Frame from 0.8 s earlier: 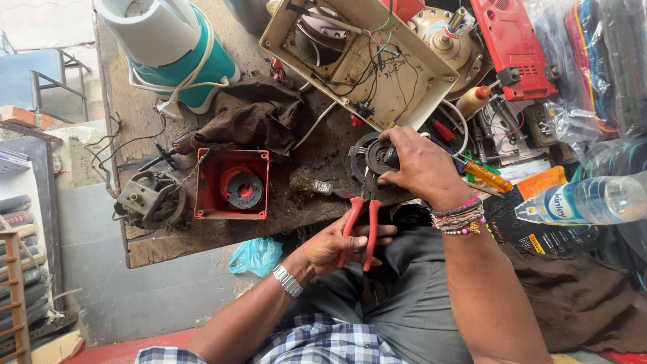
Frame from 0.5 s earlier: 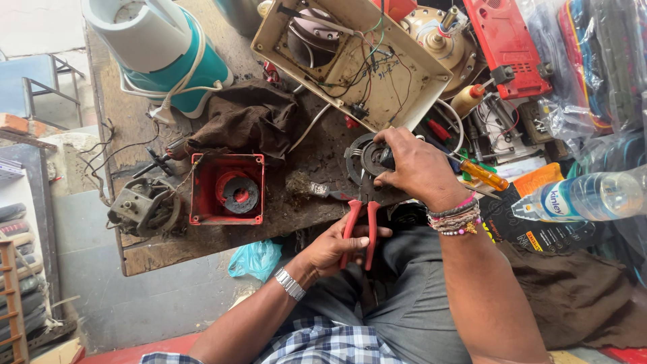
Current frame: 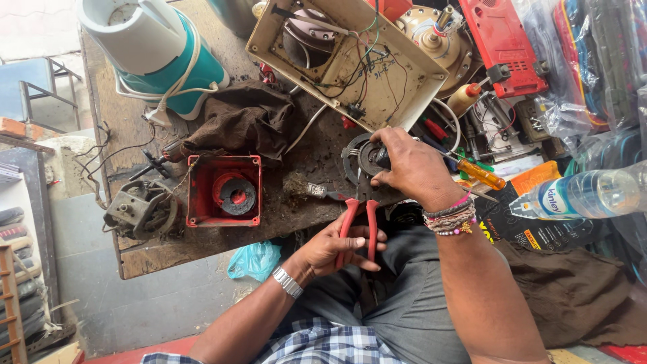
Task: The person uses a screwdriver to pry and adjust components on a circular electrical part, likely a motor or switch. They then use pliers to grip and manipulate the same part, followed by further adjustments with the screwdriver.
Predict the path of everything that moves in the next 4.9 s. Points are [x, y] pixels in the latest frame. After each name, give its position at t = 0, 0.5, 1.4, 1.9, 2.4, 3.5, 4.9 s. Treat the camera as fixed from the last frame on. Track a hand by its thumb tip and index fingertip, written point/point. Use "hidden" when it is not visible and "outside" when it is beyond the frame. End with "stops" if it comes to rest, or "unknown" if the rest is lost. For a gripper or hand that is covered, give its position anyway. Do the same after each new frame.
black and orange-handled screwdriver: [386, 158] [389, 158] [392, 154] [391, 155] [463, 152] [407, 165] [411, 127]
right hand: [373, 183]/[378, 138] [374, 182]/[377, 138] [378, 176]/[382, 140] [377, 177]/[381, 141] [485, 128]/[472, 124] [373, 171]/[404, 142] [409, 97]/[428, 87]

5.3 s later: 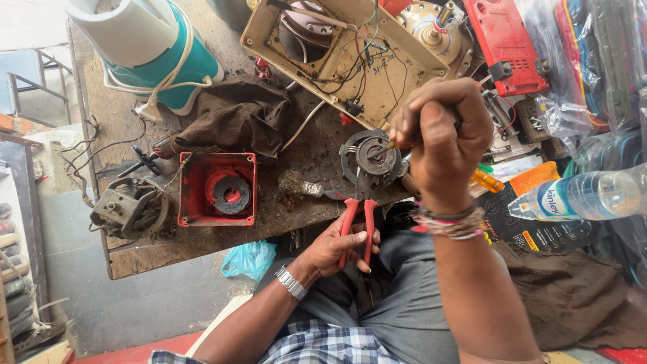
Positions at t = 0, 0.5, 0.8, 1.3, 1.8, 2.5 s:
red-handled pliers: [360, 210] [361, 209] [359, 204] [320, 224] [330, 179] [325, 175]
black and orange-handled screwdriver: [409, 136] [411, 136] [429, 135] [458, 140] [486, 131] [469, 119]
left hand: [363, 235]/[370, 208] [367, 235]/[372, 210] [363, 227]/[370, 204] [323, 240]/[322, 218] [322, 179]/[315, 172] [358, 208]/[354, 182]
right hand: [431, 103]/[420, 112] [422, 111]/[417, 130] [487, 100]/[469, 115] [479, 119]/[500, 102] [506, 113]/[531, 99] [487, 127]/[514, 115]

